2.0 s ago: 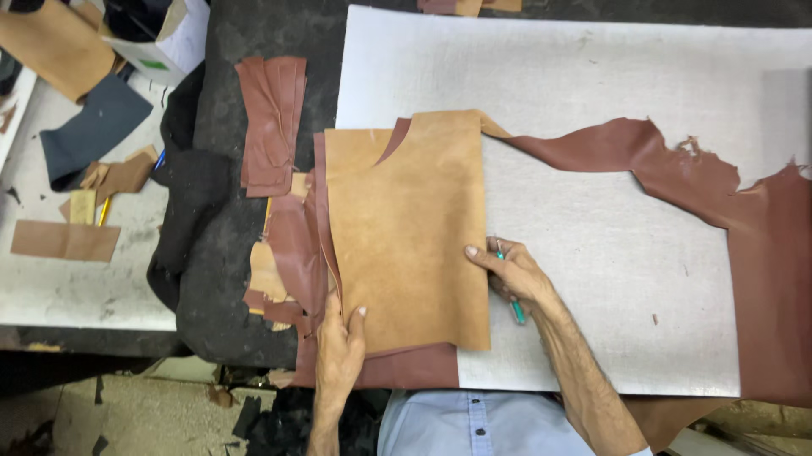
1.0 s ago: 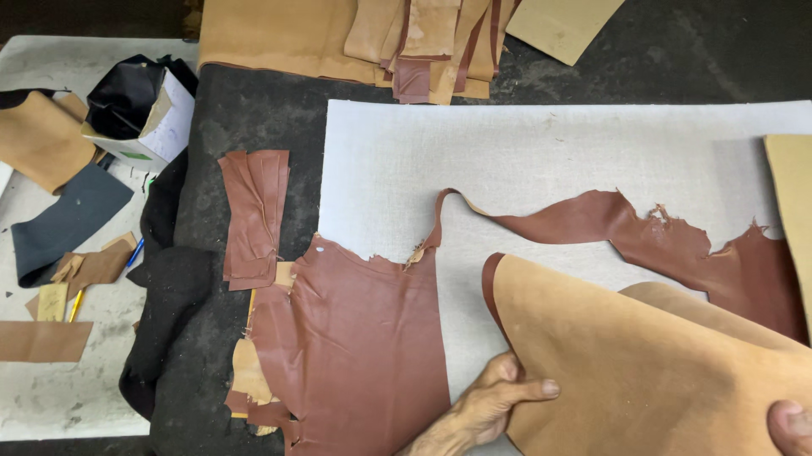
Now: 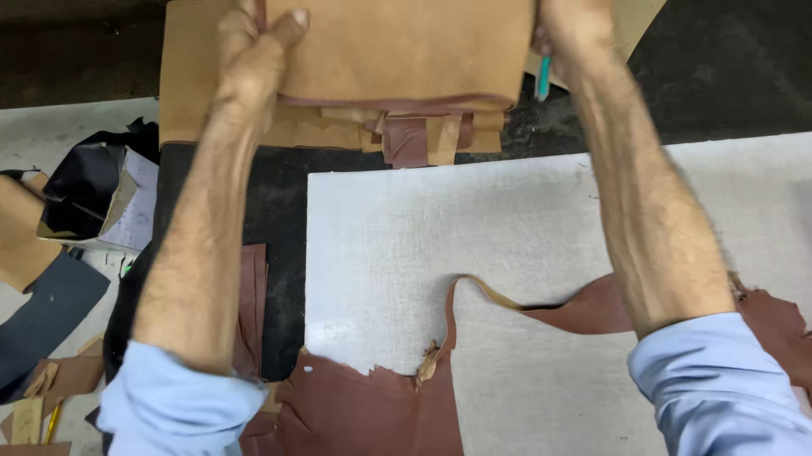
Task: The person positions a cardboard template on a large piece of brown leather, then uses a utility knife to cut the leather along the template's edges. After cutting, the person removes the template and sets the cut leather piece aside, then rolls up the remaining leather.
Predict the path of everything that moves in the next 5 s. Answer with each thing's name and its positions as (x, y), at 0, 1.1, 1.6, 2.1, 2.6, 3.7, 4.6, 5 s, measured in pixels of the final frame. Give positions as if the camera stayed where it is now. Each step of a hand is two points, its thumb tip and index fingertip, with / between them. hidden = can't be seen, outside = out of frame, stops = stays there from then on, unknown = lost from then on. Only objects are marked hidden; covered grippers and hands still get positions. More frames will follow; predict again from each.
tan cut leather panel: (400, 48) (476, 120) stops
large brown leather hide: (374, 412) (374, 412) (374, 412) (374, 412) (374, 412) (374, 412) (374, 412) (800, 407)
teal utility knife: (543, 76) outside outside outside outside outside outside outside
left hand: (305, 23)/(300, 14) outside outside outside outside outside outside (350, 410)/(301, 372)
right hand: (505, 2)/(511, 21) outside outside outside outside outside outside outside

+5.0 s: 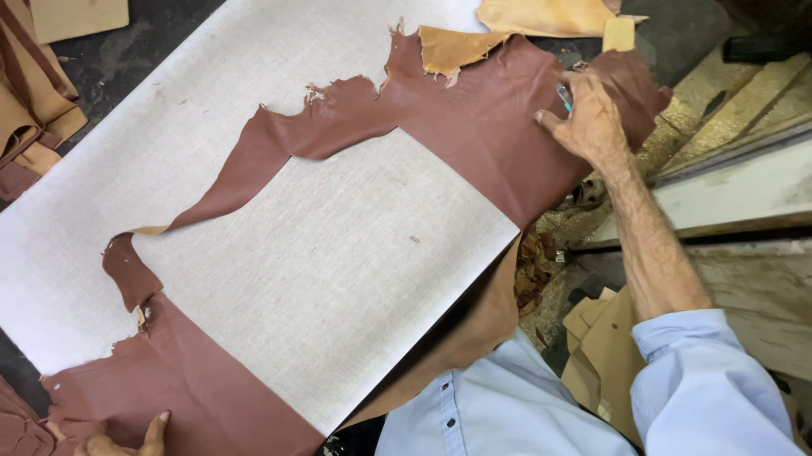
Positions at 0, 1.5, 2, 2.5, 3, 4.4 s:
large brown leather hide: (495, 127) (205, 413) (367, 304) (384, 289) (379, 294) (426, 314)
teal utility knife: (566, 101) hidden hidden hidden (379, 218) (462, 225)
left hand: (171, 392)/(98, 403) (109, 346)/(97, 345) (83, 276)/(53, 281) (322, 327)/(250, 320) (341, 412)/(278, 386) (277, 305)/(213, 293)

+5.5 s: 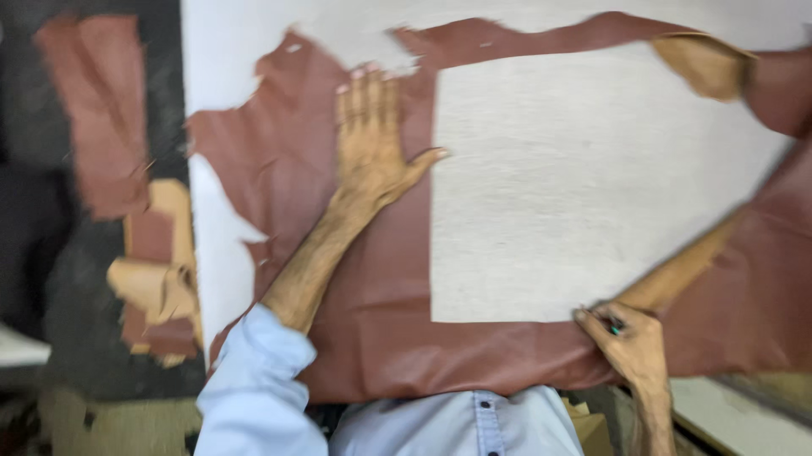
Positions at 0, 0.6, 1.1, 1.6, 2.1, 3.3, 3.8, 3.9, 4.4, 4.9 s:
large brown leather hide: (507, 352) (691, 322) (588, 301) (505, 284) (566, 285) (566, 226) stops
teal utility knife: (613, 326) (570, 339) (626, 332) (636, 334) (656, 316) (680, 205) (682, 227) (680, 235) (698, 268) (678, 257)
left hand: (442, 156)/(381, 78) (500, 354)/(499, 321) unknown
right hand: (579, 315)/(588, 317) (538, 326)/(552, 330) (613, 313)/(639, 292) (619, 325)/(625, 326) (641, 299)/(658, 291) (683, 189)/(693, 179) (665, 209)/(683, 205) (661, 218)/(681, 211) (682, 232)/(693, 235) (670, 234)/(683, 236)

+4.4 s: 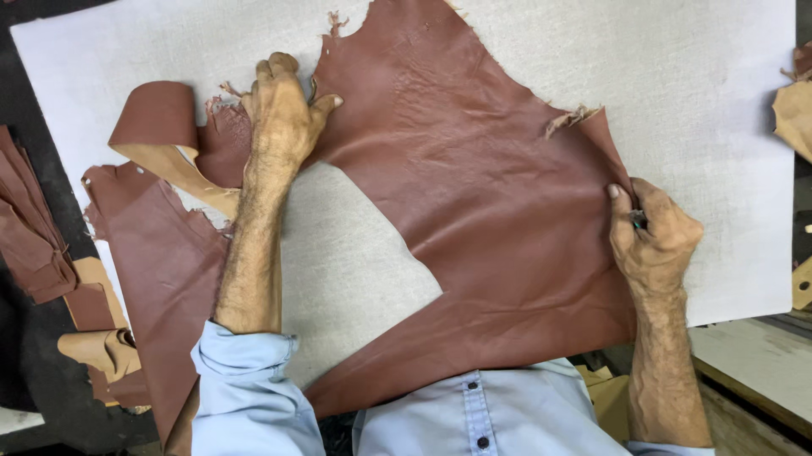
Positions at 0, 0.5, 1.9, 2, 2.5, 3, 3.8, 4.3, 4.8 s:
large brown leather hide: (488, 209) (489, 207) (408, 219) (411, 219) (407, 214) (492, 213) (487, 211) (505, 222) (467, 188)
teal utility knife: (638, 222) (617, 213) (527, 302) (493, 307) (486, 301) (607, 243) (558, 265) (617, 250) (659, 250)
left hand: (333, 102)/(298, 73) (428, 115)/(376, 52) (398, 167)/(356, 120) (398, 168)/(358, 121) (401, 168)/(364, 125) (434, 179)/(406, 124) (442, 110)/(406, 48) (510, 167)/(465, 94) (609, 254)/(607, 168)
right hand: (614, 186)/(627, 186) (604, 190)/(618, 189) (460, 328)/(452, 290) (452, 322)/(456, 273) (487, 290)/(478, 275) (596, 210)/(615, 191) (538, 252)/(557, 214) (593, 236)/(633, 201) (636, 232)/(671, 206)

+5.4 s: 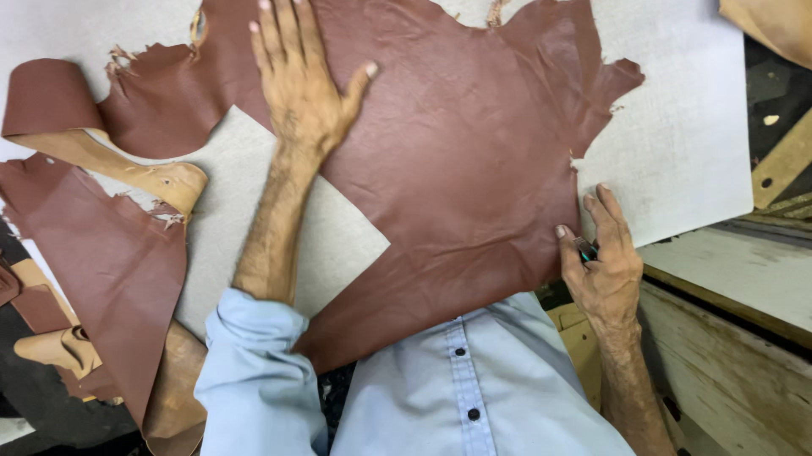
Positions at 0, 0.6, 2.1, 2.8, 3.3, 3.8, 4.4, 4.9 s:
large brown leather hide: (444, 152) (431, 155) (435, 136) stops
small notched cardboard template: hidden hidden outside hidden hidden hidden (399, 235) (426, 208)
teal utility knife: (587, 253) (599, 252) (511, 225) (524, 258) (520, 263) (515, 247) (526, 264) (531, 274)
left hand: (383, 67)/(308, 1) (544, 257)/(521, 175) (389, 266)/(380, 249) unknown
right hand: (564, 231)/(589, 196) (574, 231)/(595, 198) (492, 234)/(493, 226) (497, 243)/(507, 250) (496, 251)/(507, 258) (491, 237)/(502, 242) (507, 258)/(520, 228) (516, 267)/(526, 246)

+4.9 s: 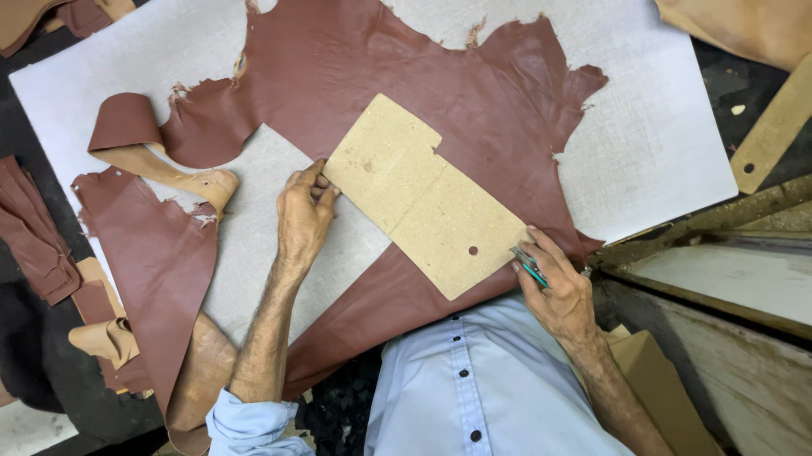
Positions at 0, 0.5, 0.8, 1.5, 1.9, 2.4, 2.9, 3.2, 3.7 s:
large brown leather hide: (463, 133) (463, 133) (481, 141) (471, 204) (466, 204) (485, 195) (491, 175) (470, 143) (475, 136)
small notched cardboard template: (422, 199) (429, 192) (429, 192) (390, 174) (392, 174) (402, 175) (406, 176) (426, 192) (425, 190)
teal utility knife: (532, 270) (596, 252) (595, 246) (597, 240) (572, 240) (605, 204) (650, 196) (596, 125) (611, 107)
left hand: (334, 190)/(324, 162) (477, 305)/(446, 241) (470, 290)/(445, 238) (370, 229)/(383, 229) (377, 234)/(390, 227) (405, 251)/(416, 227) (418, 262)/(421, 230) (477, 297)/(454, 246) (452, 247)/(413, 188)
right hand: (517, 265)/(524, 243) (573, 249)/(595, 230) (571, 246)/(588, 233) (584, 216)/(560, 216) (570, 217)/(537, 216) (587, 205)/(595, 196) (632, 192)/(643, 204) (573, 133)/(598, 126) (587, 109)/(603, 115)

